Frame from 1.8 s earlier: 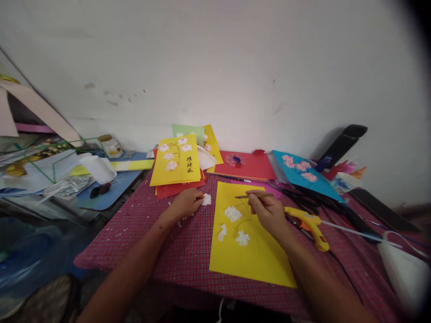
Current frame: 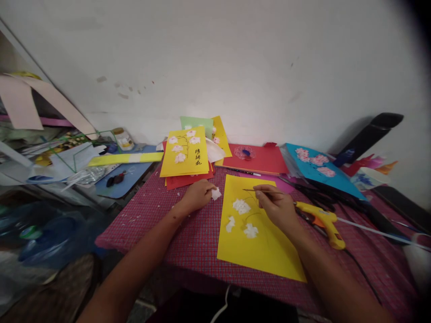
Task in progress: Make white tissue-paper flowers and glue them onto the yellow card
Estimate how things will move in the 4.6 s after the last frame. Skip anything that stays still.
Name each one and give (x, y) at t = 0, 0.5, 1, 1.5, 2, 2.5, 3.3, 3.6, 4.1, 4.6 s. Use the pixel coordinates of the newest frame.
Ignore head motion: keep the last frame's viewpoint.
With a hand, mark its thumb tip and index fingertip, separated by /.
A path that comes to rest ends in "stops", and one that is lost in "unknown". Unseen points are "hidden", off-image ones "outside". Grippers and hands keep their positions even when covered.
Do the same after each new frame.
metal tweezers: (257, 190) (258, 190) (243, 194) (244, 196) (246, 197) (249, 198) (254, 199) (253, 200) (255, 198) (257, 194)
small white tissue piece: hidden (211, 183) (227, 195) (227, 196) (229, 197) (232, 202) (237, 206) (237, 207) (237, 206) (230, 202)
left hand: (210, 191)/(216, 192) (208, 183)/(213, 182) (228, 194)/(229, 193) (229, 197)/(230, 195) (232, 198)/(232, 198) (234, 203)/(235, 202) (238, 210)/(236, 214) (238, 210)/(236, 215) (236, 210)/(236, 213) (229, 203)/(231, 205)
right hand: (257, 192)/(254, 190) (258, 191)/(255, 189) (254, 195)/(249, 196) (250, 198)/(244, 198) (251, 195)/(248, 203) (249, 198)/(246, 205) (248, 199)/(250, 208) (248, 204)/(248, 207) (247, 197)/(248, 208) (258, 188)/(261, 197)

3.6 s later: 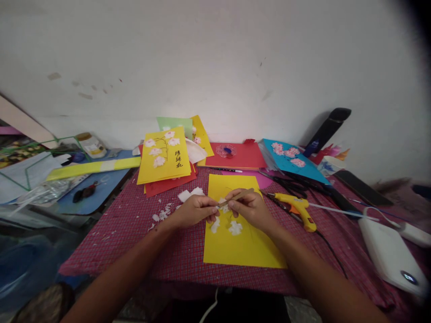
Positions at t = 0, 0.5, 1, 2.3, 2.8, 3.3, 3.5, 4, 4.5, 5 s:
small white tissue piece: hidden hidden hidden hidden hidden hidden (202, 192) (209, 200) stops
left hand: (220, 210)/(219, 215) (219, 210)/(219, 213) (212, 204)/(214, 205) (198, 203)/(200, 198) (200, 201)/(200, 198) unknown
right hand: (229, 203)/(229, 206) (228, 196)/(230, 206) (238, 186)/(241, 195) (236, 188)/(239, 198) (235, 189)/(238, 197) (235, 189)/(237, 196) (234, 191)/(233, 199) (230, 195)/(228, 203) (231, 191)/(231, 200) (232, 190)/(231, 199)

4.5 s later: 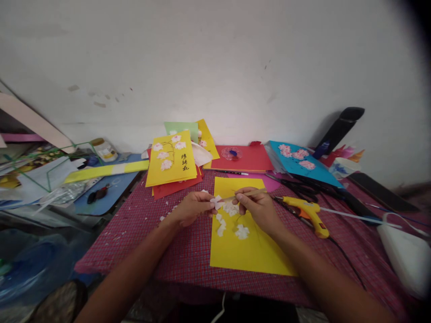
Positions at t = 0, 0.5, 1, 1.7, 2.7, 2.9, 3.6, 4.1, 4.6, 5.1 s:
metal tweezers: (235, 197) (237, 196) (237, 200) (237, 203) (237, 199) (238, 199) (243, 195) stops
small white tissue piece: (216, 203) (217, 203) (218, 205) (220, 208) (221, 208) (221, 209) (222, 220) hidden hidden hidden
left hand: (217, 207)/(218, 205) (218, 206)/(219, 205) (221, 207)/(217, 206) (224, 210)/(220, 211) (223, 211)/(221, 211) (222, 210)/(220, 212) (210, 216)/(224, 218) (201, 204)/(211, 205) (200, 199)/(204, 196) (198, 196)/(202, 198)
right hand: (237, 194)/(237, 203) (238, 193)/(238, 202) (235, 198)/(234, 203) (233, 206)/(233, 210) (233, 200)/(233, 210) (237, 195)/(239, 207) (243, 189)/(246, 198) stops

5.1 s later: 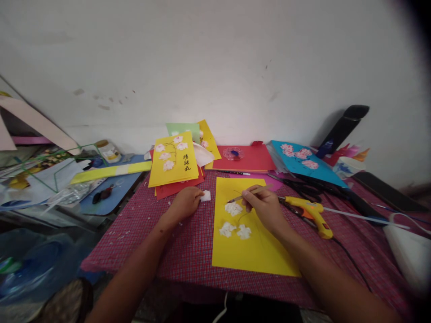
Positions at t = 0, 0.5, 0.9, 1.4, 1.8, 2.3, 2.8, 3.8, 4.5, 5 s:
small white tissue piece: hidden hidden hidden hidden hidden hidden hidden (208, 194) (219, 205) (220, 204)
left hand: (200, 196)/(204, 198) (199, 197)/(201, 200) (199, 197)/(200, 202) (197, 193)/(198, 195) (196, 194)/(199, 195) (201, 196)/(207, 192) (203, 196)/(208, 193) (204, 195)/(203, 194) (218, 207)/(221, 204) (222, 206)/(222, 201)
right hand: (243, 191)/(247, 200) (243, 191)/(246, 200) (243, 191)/(246, 200) (242, 192)/(246, 200) (242, 192)/(245, 200) (242, 192)/(245, 201) (241, 192)/(244, 201) (242, 192)/(243, 201) (236, 197)/(235, 207) (238, 194)/(238, 204)

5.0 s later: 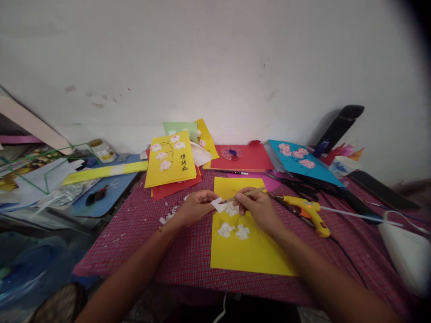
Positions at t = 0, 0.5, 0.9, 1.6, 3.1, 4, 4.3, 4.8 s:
metal tweezers: (236, 198) (237, 199) (239, 200) (241, 199) (244, 206) stops
small white tissue piece: (218, 205) (218, 204) (219, 207) (221, 209) (224, 228) stops
left hand: (220, 206)/(220, 202) (220, 205)/(217, 200) (220, 208)/(218, 201) (225, 213)/(222, 205) (220, 225)/(231, 230) (200, 201)/(206, 198) (201, 201)/(205, 201) (199, 196)/(203, 197)
right hand: (236, 194)/(237, 204) (235, 196)/(235, 206) (233, 201)/(232, 205) (231, 204)/(233, 208) (241, 211)/(241, 214) (238, 207)/(238, 211) stops

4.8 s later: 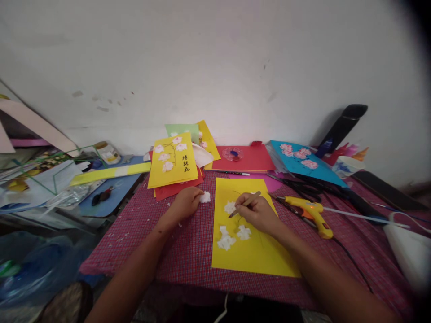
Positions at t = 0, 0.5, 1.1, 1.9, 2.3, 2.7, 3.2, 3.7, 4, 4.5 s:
metal tweezers: (244, 205) (243, 203) (239, 203) (238, 201) (236, 201) (237, 199) (239, 201) stops
small white tissue piece: hidden (200, 192) (208, 197) (212, 199) (217, 202) (218, 202) (219, 207) (227, 207) stops
left hand: (201, 196)/(205, 198) (197, 190)/(200, 191) (203, 201)/(203, 204) (215, 200)/(214, 198) (219, 204)/(218, 200) (218, 204)/(220, 197) (220, 208)/(221, 202) (225, 216)/(229, 210) stops
right hand: (238, 208)/(238, 212) (238, 204)/(237, 210) (234, 204)/(232, 205) (237, 202)/(234, 201) (235, 203)/(232, 202) (238, 200)/(236, 201) (235, 202)/(232, 206) (233, 206)/(235, 214) stops

